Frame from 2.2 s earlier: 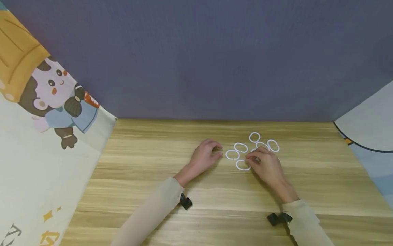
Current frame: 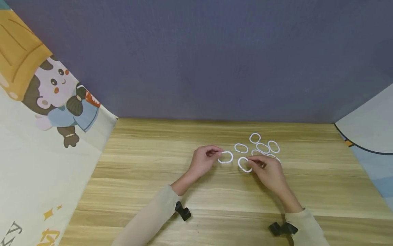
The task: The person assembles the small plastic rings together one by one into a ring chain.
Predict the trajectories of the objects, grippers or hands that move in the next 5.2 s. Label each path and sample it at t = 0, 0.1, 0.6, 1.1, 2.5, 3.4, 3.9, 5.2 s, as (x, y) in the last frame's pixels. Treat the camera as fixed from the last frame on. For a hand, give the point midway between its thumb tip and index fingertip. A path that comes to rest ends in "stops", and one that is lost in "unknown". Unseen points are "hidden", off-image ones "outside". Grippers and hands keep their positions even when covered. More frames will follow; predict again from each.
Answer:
white plastic ring: (225, 157) (225, 157) (223, 157) (228, 162) (233, 165) (233, 166) (228, 165) (213, 167)
white plastic ring: (245, 165) (244, 164) (241, 163) (239, 164) (239, 157) (236, 157) (232, 160) (218, 161)
left hand: (224, 154) (223, 155) (221, 160) (224, 165) (224, 170) (230, 164) (227, 163) (213, 162)
right hand: (250, 163) (250, 163) (247, 166) (245, 166) (245, 163) (242, 163) (239, 165) (252, 145)

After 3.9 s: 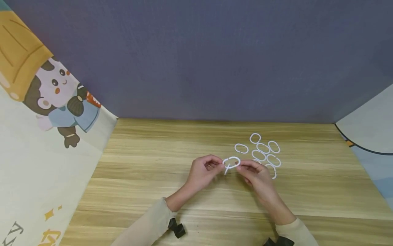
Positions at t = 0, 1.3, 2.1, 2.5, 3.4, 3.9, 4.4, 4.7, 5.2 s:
white plastic ring: (227, 168) (212, 170) (211, 173) (211, 172) (215, 169) (216, 168) stops
white plastic ring: (232, 163) (218, 164) (217, 167) (217, 166) (220, 161) stops
white plastic ring: (241, 148) (241, 148) (242, 154) (245, 153) (244, 151) (238, 151) (229, 154) (228, 157) (227, 159)
left hand: (226, 166) (213, 164) (212, 167) (212, 167) (215, 164) stops
right hand: (239, 168) (252, 148) (250, 152) (252, 151) (253, 149) (246, 153) (237, 157) (236, 159) (235, 161)

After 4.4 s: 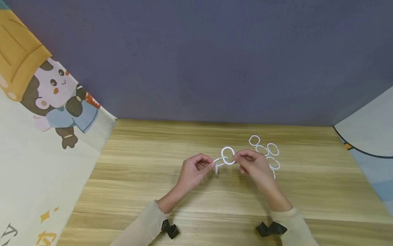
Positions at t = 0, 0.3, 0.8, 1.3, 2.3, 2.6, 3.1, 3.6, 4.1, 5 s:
white plastic ring: (216, 169) (217, 170) (217, 169) (214, 168) (226, 170) (215, 174) (215, 174) (224, 165) (223, 165) (221, 170)
white plastic ring: (220, 161) (221, 164) (219, 163) (217, 161) (226, 163) (220, 167) (217, 171) (223, 160) (224, 160) (221, 165)
white plastic ring: (228, 156) (227, 159) (226, 161) (228, 162) (226, 165) (224, 170) (224, 165) (228, 156) (228, 154) (226, 159)
left hand: (216, 165) (217, 168) (215, 167) (212, 164) (215, 164) (218, 169) (219, 166) (223, 155) (222, 156) (220, 161)
right hand: (236, 159) (235, 161) (234, 163) (235, 160) (234, 163) (232, 167) (236, 162) (258, 140) (265, 142) (267, 164)

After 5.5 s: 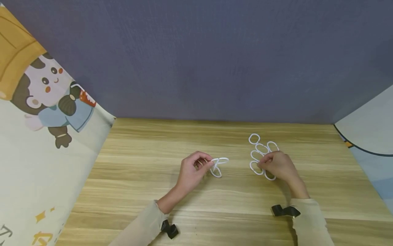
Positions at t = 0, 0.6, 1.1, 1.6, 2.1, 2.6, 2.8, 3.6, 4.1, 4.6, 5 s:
white plastic ring: (216, 172) (210, 179) (213, 178) (214, 179) (216, 181) (217, 180) (218, 178) (215, 178) (216, 181) (219, 181) (216, 185)
white plastic ring: (215, 166) (211, 172) (214, 171) (213, 172) (214, 174) (215, 173) (215, 170) (212, 171) (216, 172) (223, 177) (218, 179)
white plastic ring: (220, 161) (216, 167) (217, 165) (217, 166) (220, 167) (220, 167) (220, 163) (216, 166) (219, 166) (225, 169) (221, 173)
white plastic ring: (257, 167) (250, 164) (237, 159) (226, 164) (225, 164) (227, 165) (229, 163) (229, 168) (230, 168) (227, 173) (223, 176)
left hand: (214, 163) (210, 170) (212, 168) (214, 169) (216, 172) (216, 171) (216, 167) (212, 165) (214, 168) (216, 172) (218, 175)
right hand: (262, 167) (257, 164) (244, 156) (232, 160) (230, 162) (231, 163) (233, 160) (231, 163) (231, 160) (228, 164) (225, 167)

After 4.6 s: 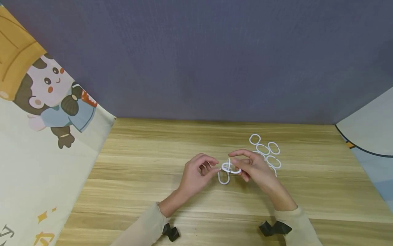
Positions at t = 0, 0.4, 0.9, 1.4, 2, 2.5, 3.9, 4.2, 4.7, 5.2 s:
white plastic ring: (223, 177) (220, 182) (218, 181) (216, 178) (215, 179) stops
white plastic ring: (228, 173) (222, 176) (220, 175) (218, 171) (215, 172) stops
white plastic ring: (229, 165) (225, 169) (222, 170) (219, 165) (217, 166) stops
white plastic ring: (232, 168) (228, 171) (225, 166) (223, 161) (220, 160) (218, 159) (218, 161) (217, 160) (218, 160) (220, 163)
white plastic ring: (271, 172) (271, 172) (271, 172) (271, 172) (271, 172) (271, 172) (273, 173) (275, 173) (273, 165) (258, 168)
left hand: (220, 168) (222, 172) (219, 169) (216, 163) (213, 162) (212, 162) (212, 164) (212, 164) (212, 165) (214, 167)
right hand: (232, 160) (229, 163) (233, 158) (251, 149) (267, 156) (275, 176) (278, 183) (285, 183) (281, 174) (268, 174)

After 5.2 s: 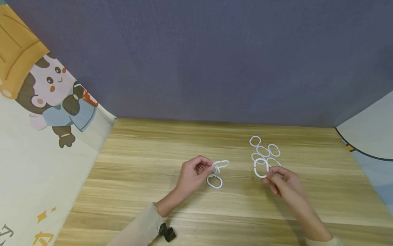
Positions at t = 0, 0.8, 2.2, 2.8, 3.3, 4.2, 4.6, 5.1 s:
white plastic ring: (214, 181) (219, 176) (220, 173) (216, 180) stops
white plastic ring: (214, 173) (219, 169) (223, 168) (219, 176) (218, 178) stops
white plastic ring: (217, 169) (221, 165) (226, 162) (224, 171) (223, 173) (222, 176) stops
white plastic ring: (221, 164) (224, 160) (227, 156) (223, 166) (222, 171) stops
white plastic ring: (261, 168) (237, 157) (239, 154) (237, 168) (230, 172) (225, 167) stops
left hand: (215, 168) (219, 164) (222, 159) (218, 168) stops
right hand: (269, 175) (245, 165) (247, 160) (245, 166) (240, 169) (240, 165) (250, 160) (264, 159)

